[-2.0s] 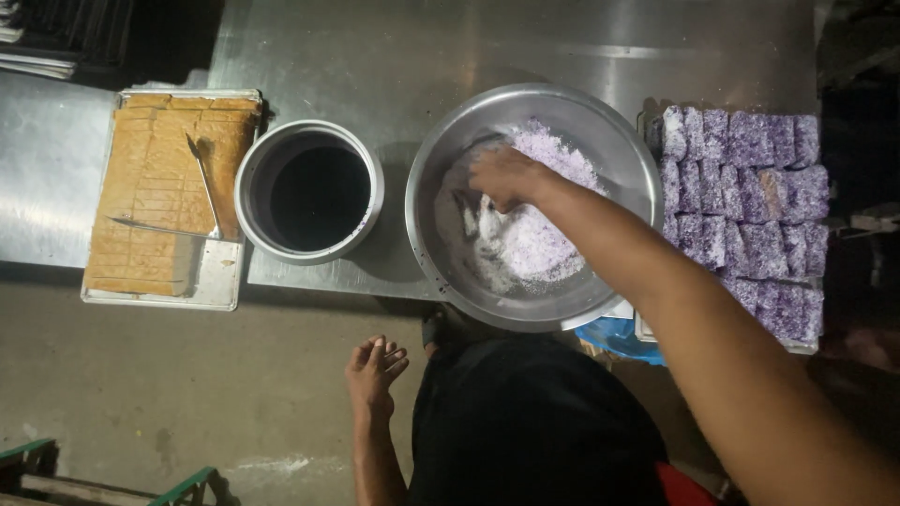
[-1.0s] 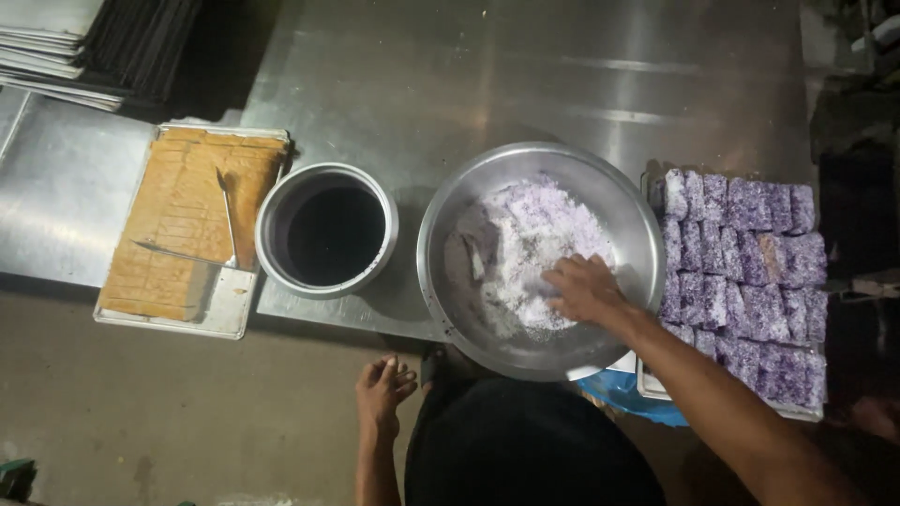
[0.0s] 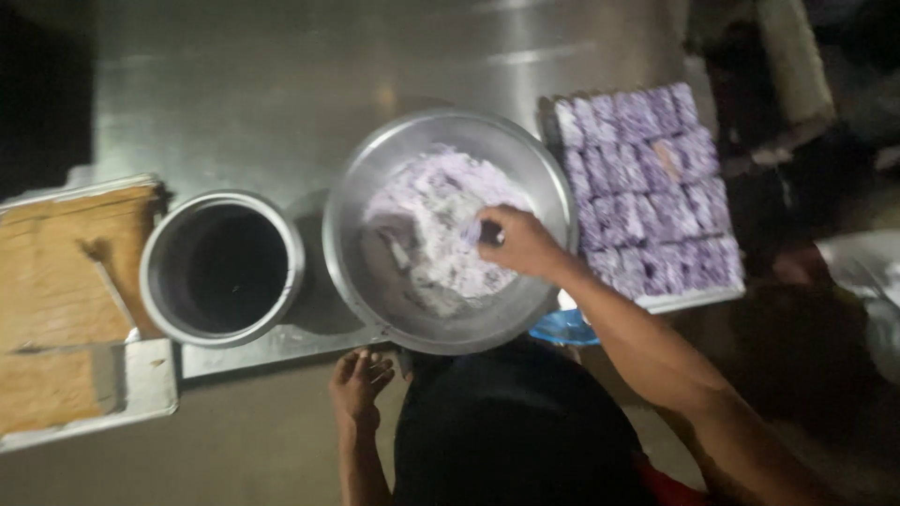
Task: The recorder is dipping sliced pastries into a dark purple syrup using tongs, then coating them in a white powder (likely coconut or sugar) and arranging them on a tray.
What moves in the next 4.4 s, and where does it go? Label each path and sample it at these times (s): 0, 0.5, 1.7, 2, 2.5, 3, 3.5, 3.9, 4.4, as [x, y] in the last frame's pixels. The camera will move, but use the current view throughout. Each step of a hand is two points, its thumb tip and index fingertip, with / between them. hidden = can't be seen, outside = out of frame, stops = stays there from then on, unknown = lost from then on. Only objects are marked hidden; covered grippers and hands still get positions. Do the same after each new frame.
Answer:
purple coconut-coated pastry slice: [485, 232] [657, 243] [639, 280] stops
purple coconut-coated pastry slice with a tan edge: hidden hidden [399, 172] [405, 180] [458, 222] [469, 260] [458, 249] [617, 215] [659, 267]
left hand: [364, 352]/[369, 352] [366, 350]/[370, 347] [309, 413]/[315, 408] [316, 417]/[321, 413] [326, 391]/[331, 386] [329, 388]/[335, 386] [345, 366]/[349, 363] [359, 358]/[363, 354] [367, 355]/[371, 354]
right hand: [479, 250]/[479, 221] [655, 254]/[674, 234] [399, 208]/[416, 158] [420, 222]/[418, 192] [445, 225]/[453, 201] [464, 276]/[463, 249] [460, 269]/[460, 247] [606, 231]/[622, 200] [654, 279]/[674, 261]

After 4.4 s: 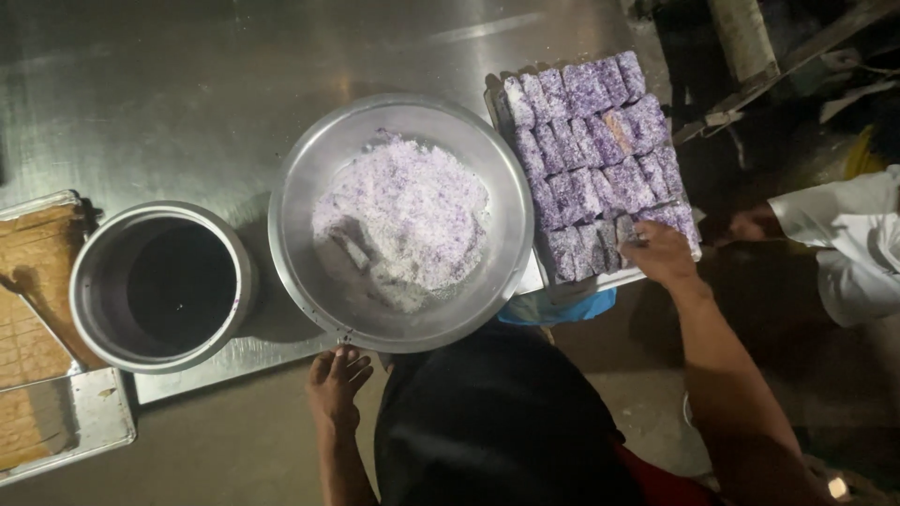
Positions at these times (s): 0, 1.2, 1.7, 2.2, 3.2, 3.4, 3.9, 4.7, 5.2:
purple coconut-coated pastry slice: [352, 249] [410, 235] [402, 249] [415, 254] [418, 270] [418, 272] [509, 208] [649, 238] [651, 242]
left hand: [340, 351]/[345, 349] [302, 410]/[307, 405] [312, 387]/[316, 384] [311, 381]/[316, 380] [314, 386]/[318, 384] [315, 381]/[319, 380] [328, 367]/[333, 364] [343, 358]/[348, 354] [326, 377]/[332, 373]
right hand: [622, 249]/[641, 229] [422, 247]/[405, 230] [416, 263]/[403, 243] [420, 235]/[422, 206] [422, 295]/[416, 270] [428, 292]/[417, 272] [507, 222]/[509, 196] [651, 238]/[653, 227] [499, 189]/[497, 168]

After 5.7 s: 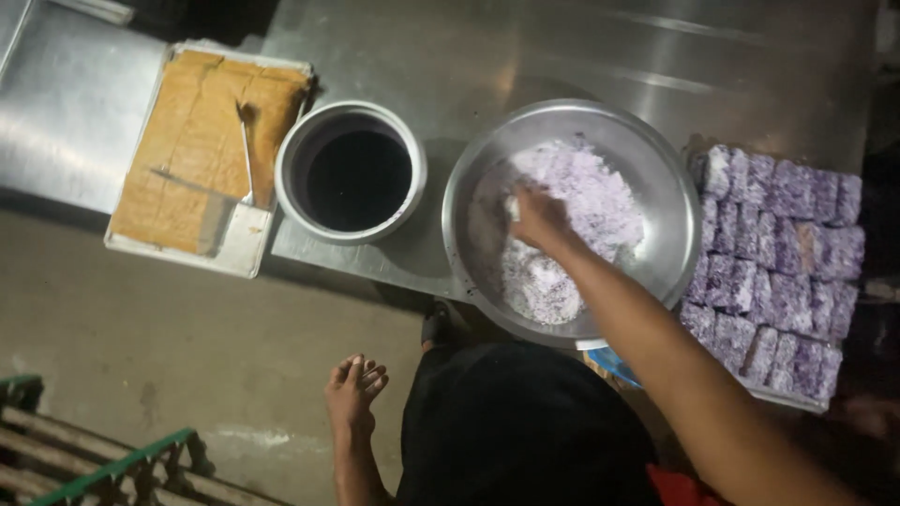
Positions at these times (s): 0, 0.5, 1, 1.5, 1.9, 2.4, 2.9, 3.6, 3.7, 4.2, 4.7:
purple coconut-coated pastry slice: [515, 205] [553, 201] [568, 209] [760, 248] [816, 336] [803, 345] [779, 359] [779, 359] [779, 359] [779, 359] hidden
left hand: [357, 360]/[359, 356] [386, 329]/[389, 327] [392, 325]/[394, 324] [433, 295]/[436, 298] [438, 301]/[442, 304] [430, 272]/[430, 264] [564, 186]/[548, 188] [657, 172]/[621, 137] [633, 213]/[632, 173] [608, 202]/[609, 163] [341, 278]/[344, 268]
right hand: [516, 224]/[517, 192] [558, 213]/[558, 184] [551, 238]/[550, 219] [714, 279]/[735, 255] [803, 353]/[831, 338] [744, 276]/[745, 265] [595, 191]/[599, 165] [602, 218]/[598, 192] [645, 198]/[618, 195] [597, 251]/[608, 228] [485, 219]/[484, 195]

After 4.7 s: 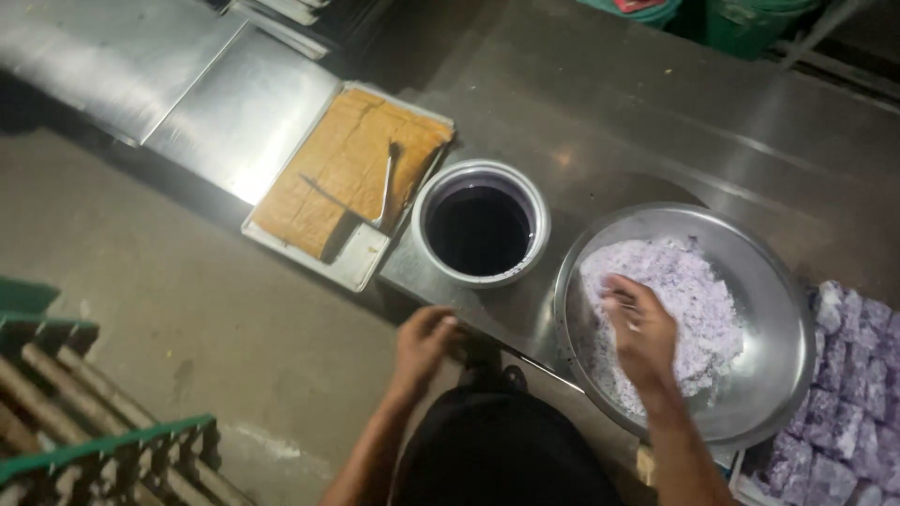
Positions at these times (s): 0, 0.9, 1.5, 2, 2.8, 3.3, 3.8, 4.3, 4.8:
metal tongs: [375, 204] [393, 204] [379, 220] [364, 234] [414, 246] [418, 244] [415, 245] [426, 233] [429, 228]
baking tray of sliced golden cake: [350, 183] [350, 183] [350, 183] [350, 183] [399, 194] [406, 199] [394, 212] [390, 211] [396, 217]
left hand: [451, 321]/[453, 312] [298, 266]/[326, 267] [345, 251]/[365, 252] [346, 236]/[351, 215] [329, 264]/[343, 264] [339, 265]/[352, 265] [339, 282]/[343, 292] [336, 281]/[344, 288] [350, 289]/[360, 291]
right hand: [611, 304]/[614, 281] [369, 243]/[383, 212] [369, 243]/[380, 241] [377, 271]/[394, 238] [415, 267]/[425, 255] [420, 265]/[430, 250] [418, 266]/[427, 250] [432, 253]/[443, 236] [438, 244]/[444, 215]

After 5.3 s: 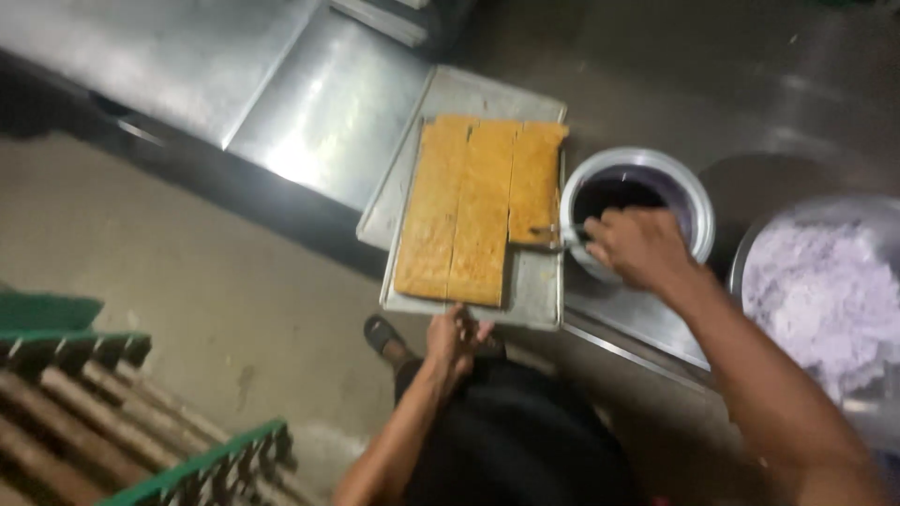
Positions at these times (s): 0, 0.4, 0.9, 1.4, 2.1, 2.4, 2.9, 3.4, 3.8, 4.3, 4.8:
metal tongs: [565, 236] [559, 232] [567, 229] [677, 215] [650, 227] [643, 225] [643, 228] [666, 229] [679, 225] [669, 239] [668, 245]
oblong sponge cake slice: [532, 238] [530, 235] [529, 224] [655, 192] [639, 207] [634, 208] [637, 200] [640, 193] [660, 186] [646, 204] [644, 210]
right hand: [591, 251]/[593, 228] [582, 241]/[589, 223] [588, 244]/[592, 222] [693, 236]/[707, 235] [658, 245]/[673, 248] [666, 243]/[670, 246] [673, 248]/[673, 246] [675, 251]/[692, 244] [689, 252]/[709, 245] [679, 266]/[698, 259] [678, 273]/[696, 264]

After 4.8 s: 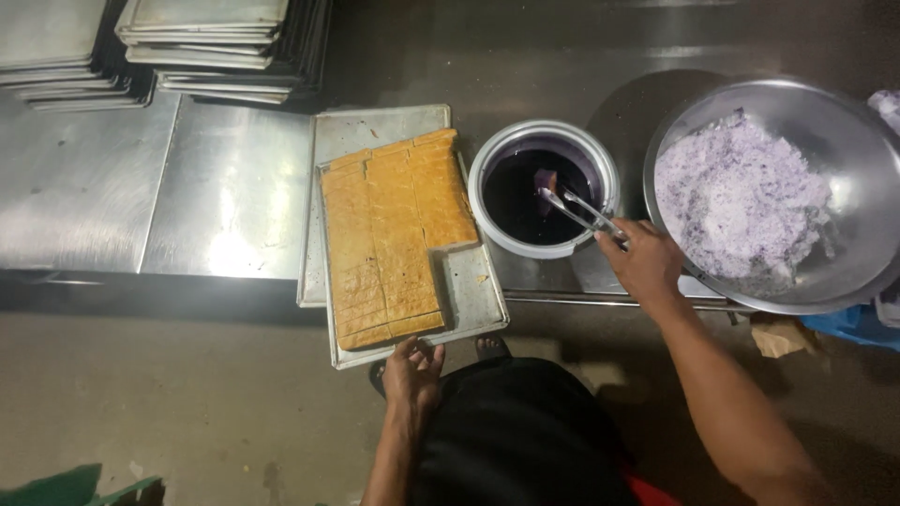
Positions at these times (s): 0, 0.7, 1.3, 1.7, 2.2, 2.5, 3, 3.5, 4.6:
metal tongs: [581, 212] [742, 180] [811, 267] [810, 257] [854, 284] [842, 253] [788, 231] [675, 234] [635, 251]
oblong sponge cake slice: [546, 188] [709, 146] [807, 192] stops
left hand: [411, 336]/[415, 334] [412, 336]/[418, 336] [414, 340]/[419, 342] [412, 341]/[417, 342] [412, 341]/[416, 341] [413, 340]/[418, 340] [412, 340]/[415, 341] [413, 340]/[417, 341] [434, 346]/[434, 348]
right hand: [598, 236]/[613, 221] [765, 224]/[770, 217] [839, 265]/[847, 251] [827, 282]/[818, 280] [855, 311]/[812, 292] [826, 242]/[897, 278] [778, 275]/[812, 275] [671, 266]/[700, 254] [616, 277]/[676, 225]

